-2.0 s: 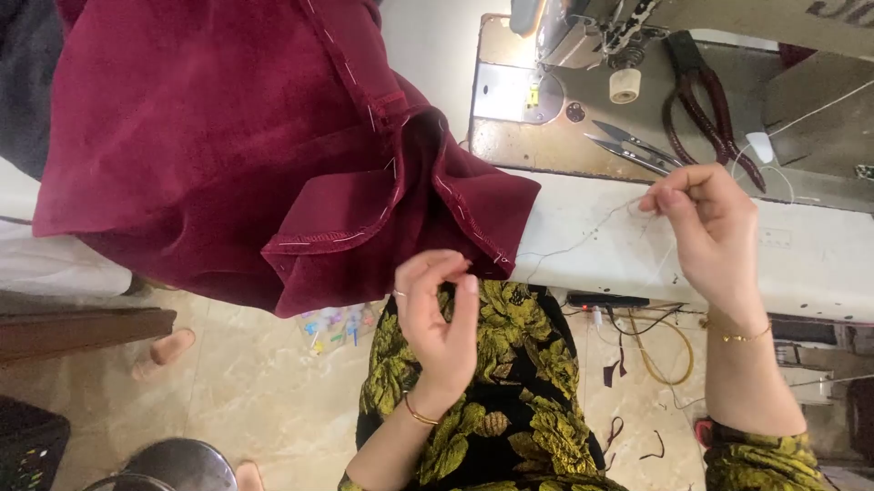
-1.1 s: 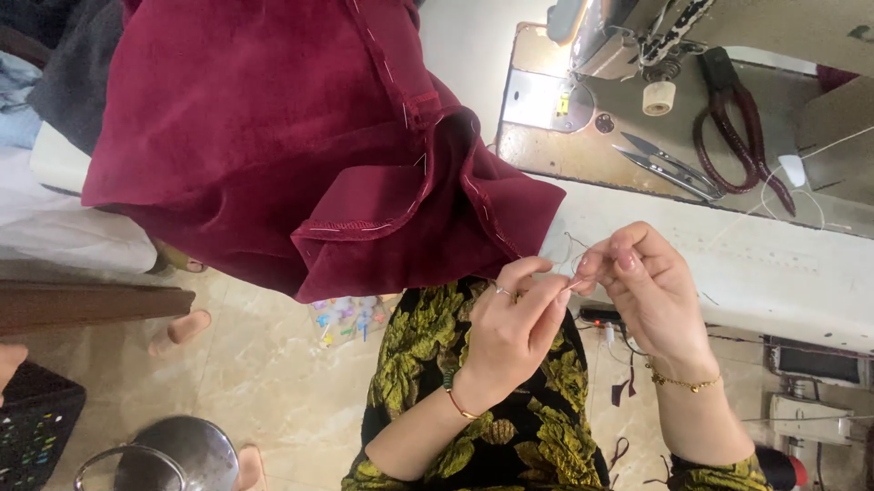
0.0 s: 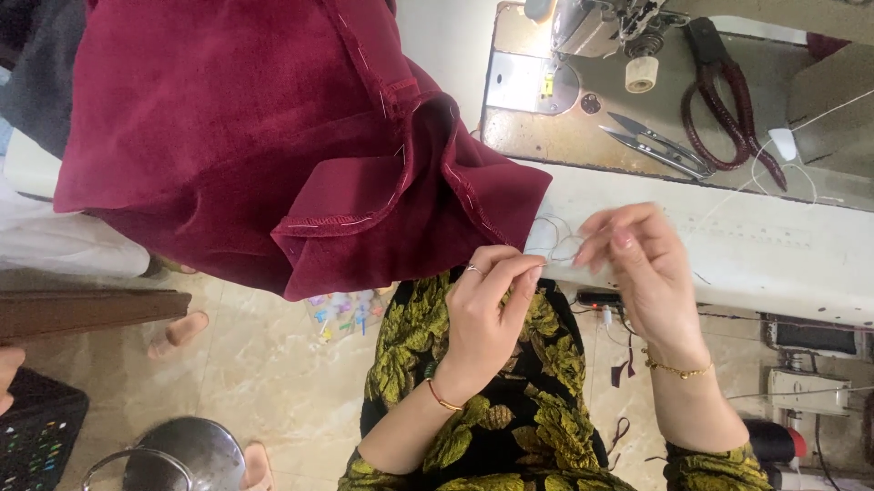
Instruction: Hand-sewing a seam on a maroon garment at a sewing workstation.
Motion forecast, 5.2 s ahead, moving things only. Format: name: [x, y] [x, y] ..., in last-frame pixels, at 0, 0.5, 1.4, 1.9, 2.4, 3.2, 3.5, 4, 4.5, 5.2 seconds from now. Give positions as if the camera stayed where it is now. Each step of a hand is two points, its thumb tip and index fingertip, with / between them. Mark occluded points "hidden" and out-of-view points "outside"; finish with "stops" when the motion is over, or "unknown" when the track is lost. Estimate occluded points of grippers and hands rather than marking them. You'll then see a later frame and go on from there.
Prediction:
maroon garment: [281, 142] [281, 142] [272, 151] stops
sewing needle with thread: [574, 243] [554, 290] [554, 251] [496, 246] [485, 246] [487, 245] [487, 246] [486, 247] [488, 247] [495, 249]
left hand: [531, 266]/[543, 260] [549, 299]/[543, 297] [490, 260]/[462, 208] [479, 247]/[454, 202] [473, 243]/[452, 201] [481, 245]/[459, 205] [479, 246]/[459, 206] [477, 246]/[459, 206] [482, 249]/[464, 210] [486, 253]/[467, 213]
right hand: [622, 231]/[612, 230] [564, 302]/[561, 289] [566, 252]/[568, 252] [504, 259]/[502, 242] [499, 255]/[491, 243] [503, 253]/[493, 241] [505, 256]/[493, 243] [505, 257]/[492, 244] [504, 256]/[493, 244] [508, 254]/[505, 239]

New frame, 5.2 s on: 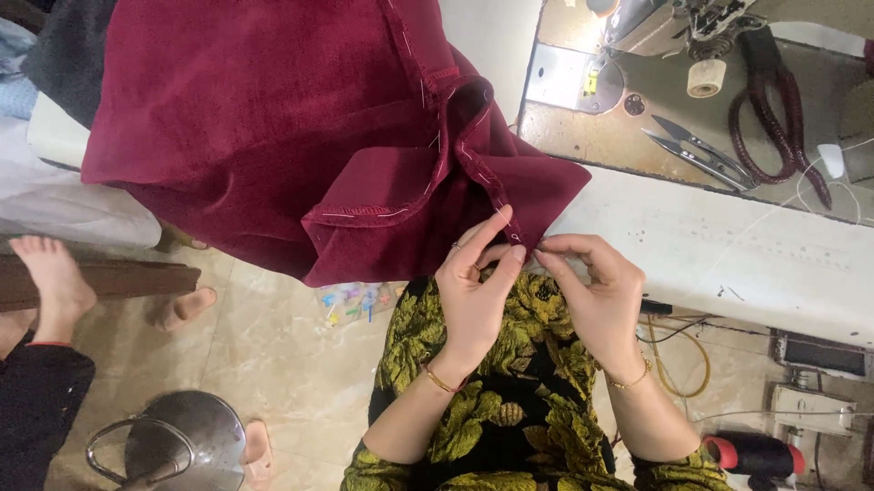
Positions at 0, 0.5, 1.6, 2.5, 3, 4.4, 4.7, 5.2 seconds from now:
sewing needle with thread: [531, 250] [554, 240] [551, 278] [523, 262] [523, 265] hidden hidden [669, 237]
left hand: [522, 253]/[505, 210] [520, 253]/[513, 214] [514, 258]/[502, 204] [513, 260]/[497, 204] [516, 263]/[499, 211] [507, 254]/[486, 207] [508, 256]/[516, 245] [522, 198]/[501, 143]
right hand: [545, 255]/[543, 240] [587, 246]/[575, 252] [568, 274]/[558, 267] [523, 278]/[520, 265] [527, 271]/[530, 257] [860, 243]/[856, 240] [863, 249]/[843, 254] [710, 215]/[721, 216]

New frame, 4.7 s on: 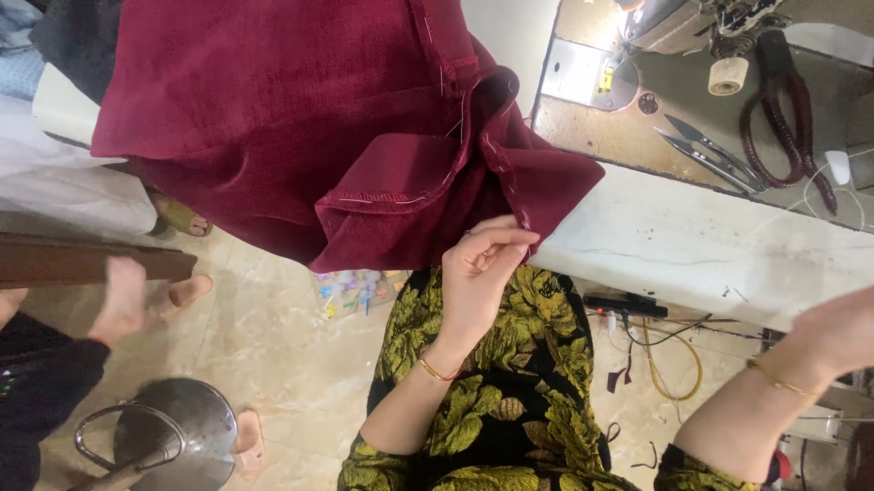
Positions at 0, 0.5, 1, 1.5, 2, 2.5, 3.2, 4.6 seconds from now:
maroon garment: [324, 120] [337, 116] [334, 119] [337, 120] stops
sewing needle with thread: hidden [683, 234] [569, 209] [550, 192] [576, 203] [550, 222] stops
left hand: [523, 248]/[532, 236] [541, 189]/[522, 133] [535, 208]/[525, 162] [539, 220]/[535, 172] [534, 223]/[529, 174] [535, 219]/[528, 175] [536, 220]/[529, 177] [551, 232]/[554, 192]
right hand: [870, 253]/[850, 258] [725, 214]/[738, 214] [581, 217]/[574, 206] [560, 190]/[559, 192] [593, 213]/[581, 200] [559, 231]/[555, 222] [559, 233]/[554, 221] [569, 226]/[562, 221]

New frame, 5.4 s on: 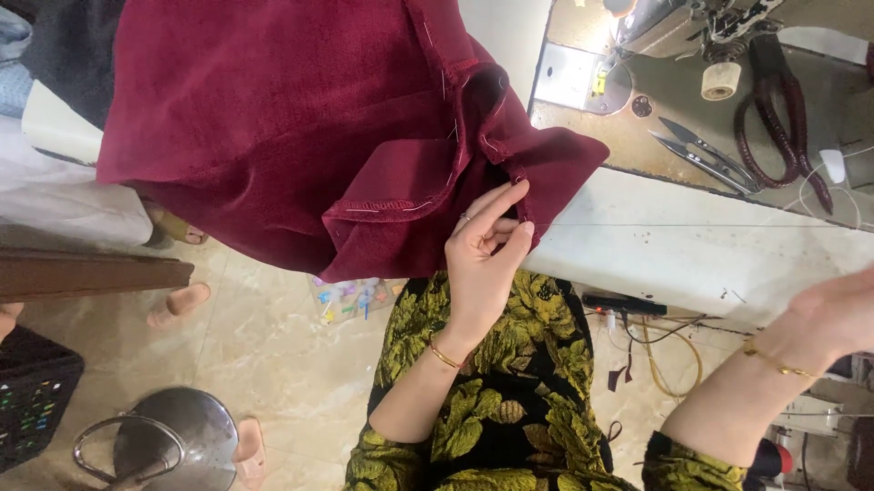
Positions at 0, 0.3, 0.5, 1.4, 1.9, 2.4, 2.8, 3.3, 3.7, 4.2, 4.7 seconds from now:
sewing needle with thread: [626, 238] [652, 242] [669, 244] [539, 247] [533, 246] [542, 232] [586, 234] [632, 236] [667, 239] [709, 241] [588, 244]
left hand: [529, 227]/[525, 186] [529, 229]/[524, 184] [530, 234]/[531, 185] [527, 235]/[525, 184] [523, 230]/[517, 183] [538, 239]/[539, 193] [532, 237]/[525, 188] [529, 232]/[519, 187] [529, 229]/[529, 201] [524, 229]/[532, 206] [524, 240]/[523, 192]

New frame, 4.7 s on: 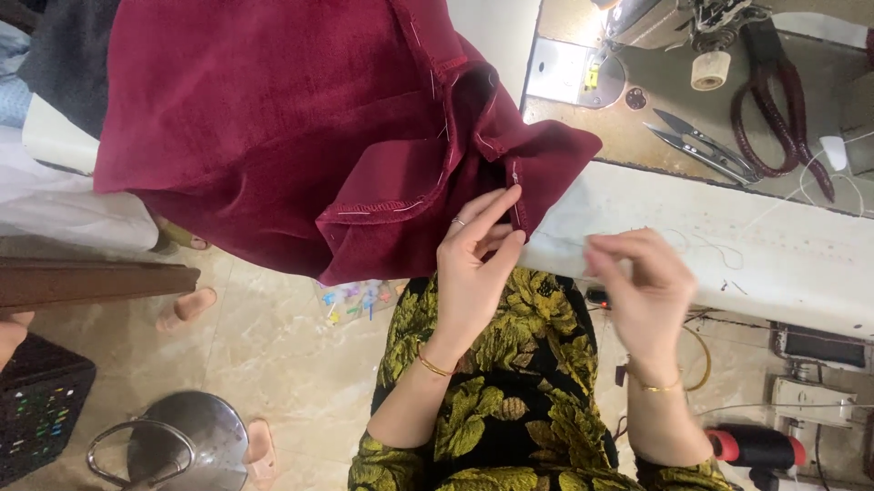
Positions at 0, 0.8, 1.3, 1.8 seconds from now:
sewing needle with thread: [583, 240] [527, 233] stops
right hand: [593, 250]/[592, 243] [541, 247]/[534, 232] [540, 246]/[532, 231] [536, 239]/[530, 229]

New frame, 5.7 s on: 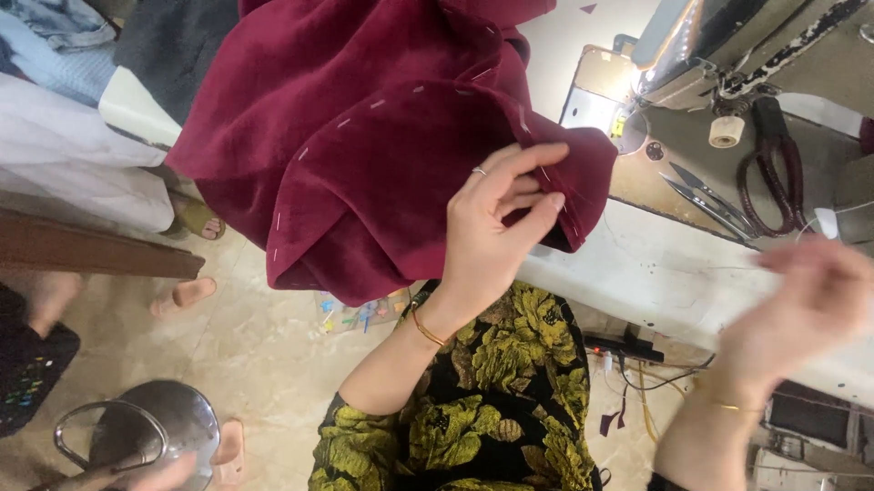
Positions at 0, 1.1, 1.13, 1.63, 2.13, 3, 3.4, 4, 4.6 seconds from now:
sewing needle with thread: [755, 259] [555, 216] [555, 216] [556, 219] [563, 227] [698, 241] [656, 264] [586, 302] [677, 359]
left hand: [558, 201]/[561, 160] [545, 210]/[535, 171] [545, 210]/[534, 171] [548, 214]/[535, 172] [559, 229]/[546, 184] [539, 214]/[526, 171] [544, 214]/[527, 167] [567, 241]/[570, 194] [532, 184]/[519, 122]
right hand: [818, 246]/[796, 254] [566, 225]/[564, 212] [566, 225]/[564, 213] [568, 228]/[566, 214] [564, 224]/[576, 218] [776, 232]/[781, 229] unknown

